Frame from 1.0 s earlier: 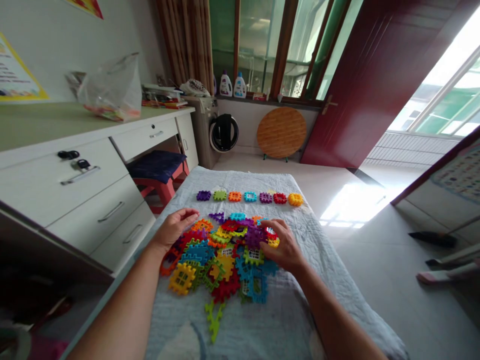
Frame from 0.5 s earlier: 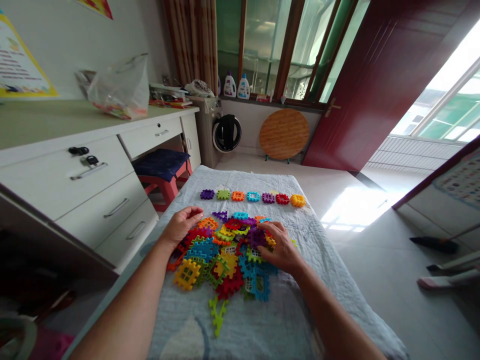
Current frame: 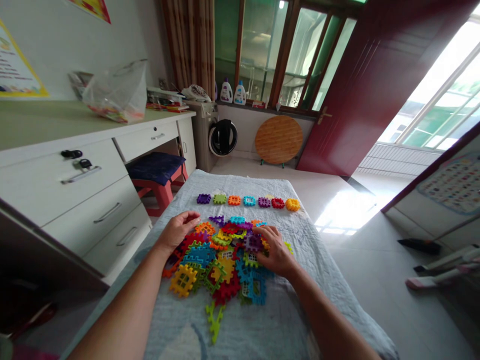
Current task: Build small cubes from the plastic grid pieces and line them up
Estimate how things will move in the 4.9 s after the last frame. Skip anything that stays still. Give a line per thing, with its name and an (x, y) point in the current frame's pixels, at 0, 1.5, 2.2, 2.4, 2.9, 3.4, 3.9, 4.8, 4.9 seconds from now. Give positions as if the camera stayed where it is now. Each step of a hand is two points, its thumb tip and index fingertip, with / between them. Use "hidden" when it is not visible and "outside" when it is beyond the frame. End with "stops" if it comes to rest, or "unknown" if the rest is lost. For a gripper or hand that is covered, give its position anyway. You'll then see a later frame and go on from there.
purple grid piece: (254, 242) (251, 240) (252, 242) (254, 240) (268, 198) stops
right hand: (260, 253)/(253, 231) (255, 249)/(251, 231) (256, 252)/(250, 235) (260, 249)/(254, 231) (269, 204)/(267, 191) (266, 206)/(264, 191) (267, 206)/(263, 191) (265, 226)/(260, 219) (265, 229)/(261, 221)

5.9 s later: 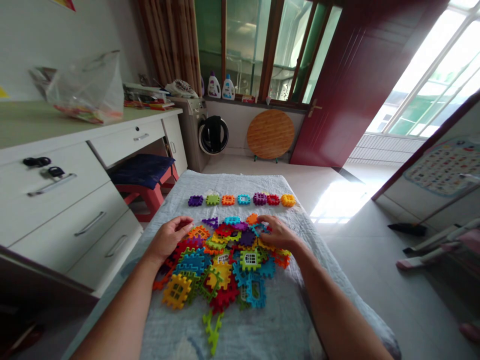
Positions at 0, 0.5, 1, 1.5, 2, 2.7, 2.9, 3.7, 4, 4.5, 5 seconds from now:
blue window piece: (262, 227) (265, 227) (232, 219) (233, 214) (243, 198) stops
blue frame piece: (232, 221) (232, 221) (228, 221) (232, 216) (242, 199) stops
right hand: (265, 234)/(257, 220) (262, 235)/(257, 222) (230, 227)/(230, 221) (233, 221)/(231, 213) (243, 205)/(241, 194) (241, 205)/(240, 195) (241, 204)/(240, 190) (269, 231)/(268, 233) (274, 222)/(272, 217) (270, 236)/(270, 223) (266, 226)/(262, 220)

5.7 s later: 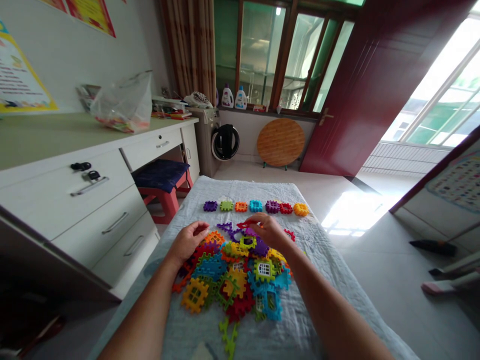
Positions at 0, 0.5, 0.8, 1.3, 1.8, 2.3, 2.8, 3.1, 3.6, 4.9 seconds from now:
red window piece: (289, 235) (284, 236) (282, 235) (282, 237) (288, 236) (288, 235) (293, 220) (288, 204) stops
red frame piece: (247, 225) (283, 234) (281, 234) (280, 236) (287, 235) (286, 234) (292, 220) (288, 205) stops
lime green window piece: (298, 258) (298, 258) (298, 258) (298, 258) (298, 258) (298, 258) (298, 258) (298, 258) (298, 258) (285, 238)
right hand: (252, 226)/(246, 226) (281, 241)/(281, 229) (282, 240)/(280, 227) (282, 244)/(282, 231) (288, 242)/(285, 230) (285, 242)/(285, 230) (291, 228)/(290, 215) (289, 211)/(287, 200) (287, 211)/(284, 198) (289, 236)/(284, 231)

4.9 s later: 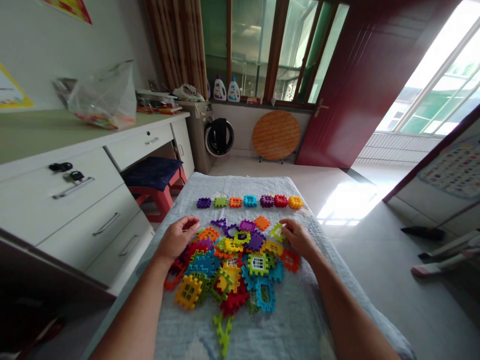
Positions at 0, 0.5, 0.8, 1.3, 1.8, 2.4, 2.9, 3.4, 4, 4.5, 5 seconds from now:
lime green window piece: (278, 232) (277, 230) (276, 231) (276, 231) (276, 231) (276, 231) (276, 230) (276, 231) (261, 232) (248, 242) (191, 215)
lime green frame piece: (242, 237) (242, 237) (242, 237) (242, 237) (243, 239) (279, 217) (279, 227) (276, 230) (261, 229) (248, 239) (191, 216)
left hand: (200, 225)/(200, 221) (203, 226)/(202, 223) (202, 225)/(200, 222) (202, 225)/(201, 223) (203, 227)/(202, 224) (204, 227)/(203, 225) (204, 227)/(203, 224) (205, 228)/(204, 225) (238, 239)/(238, 218) (249, 251)/(247, 237) (188, 225)/(192, 214)
right hand: (283, 229)/(279, 224) (281, 229)/(278, 223) (282, 230)/(279, 222) (248, 244)/(242, 238) (252, 247)/(245, 244) (285, 213)/(281, 213) (278, 231)/(281, 222) (275, 238)/(276, 224) (262, 242)/(259, 219) (249, 252)/(248, 222) (272, 226)/(270, 213)

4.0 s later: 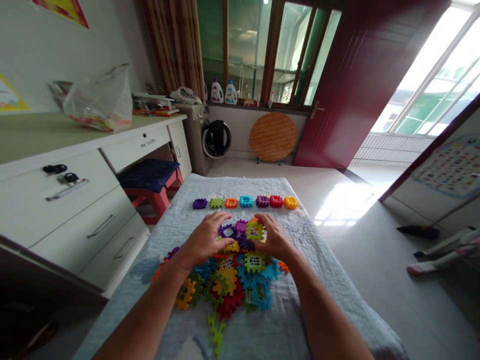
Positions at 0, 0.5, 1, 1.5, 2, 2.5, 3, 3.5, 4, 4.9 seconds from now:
lime green window piece: (255, 231) (242, 240) (186, 216) (185, 218) (181, 207) (186, 201) stops
lime green frame piece: (255, 229) (242, 238) (186, 217) (185, 221) (182, 210) (186, 203) stops
left hand: (232, 238)/(233, 218) (243, 250)/(242, 237) (183, 226)/(187, 215) (181, 229)/(190, 217) (178, 218)/(185, 209) (182, 211)/(190, 201) unknown
right hand: (256, 241)/(254, 219) (243, 252)/(242, 221) (267, 225)/(264, 213) (273, 222)/(270, 214) (273, 221)/(271, 214) (273, 221)/(271, 214) (274, 221)/(272, 214) (282, 218)/(280, 210) (276, 241)/(274, 238) (255, 247)/(254, 232)

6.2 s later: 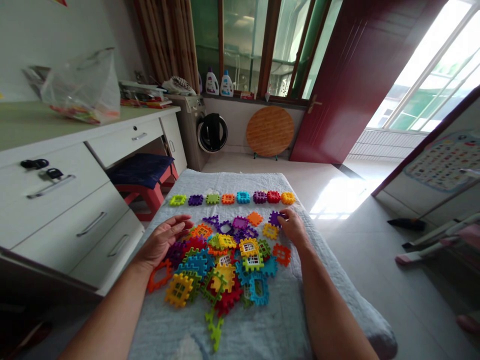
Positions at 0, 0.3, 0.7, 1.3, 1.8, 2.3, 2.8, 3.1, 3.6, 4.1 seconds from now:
yellow window piece: (270, 231) (266, 234) (260, 225) (270, 231) (270, 231) (269, 230) (290, 193) (288, 194) (286, 196) (291, 193)
right hand: (278, 216)/(278, 213) (258, 243)/(255, 227) (261, 227)/(260, 222) (271, 230)/(273, 225) (267, 238)/(268, 225) (267, 238)/(269, 227) (291, 201)/(291, 189) (291, 200)/(287, 189) (287, 206)/(284, 192) (272, 202)/(268, 196)

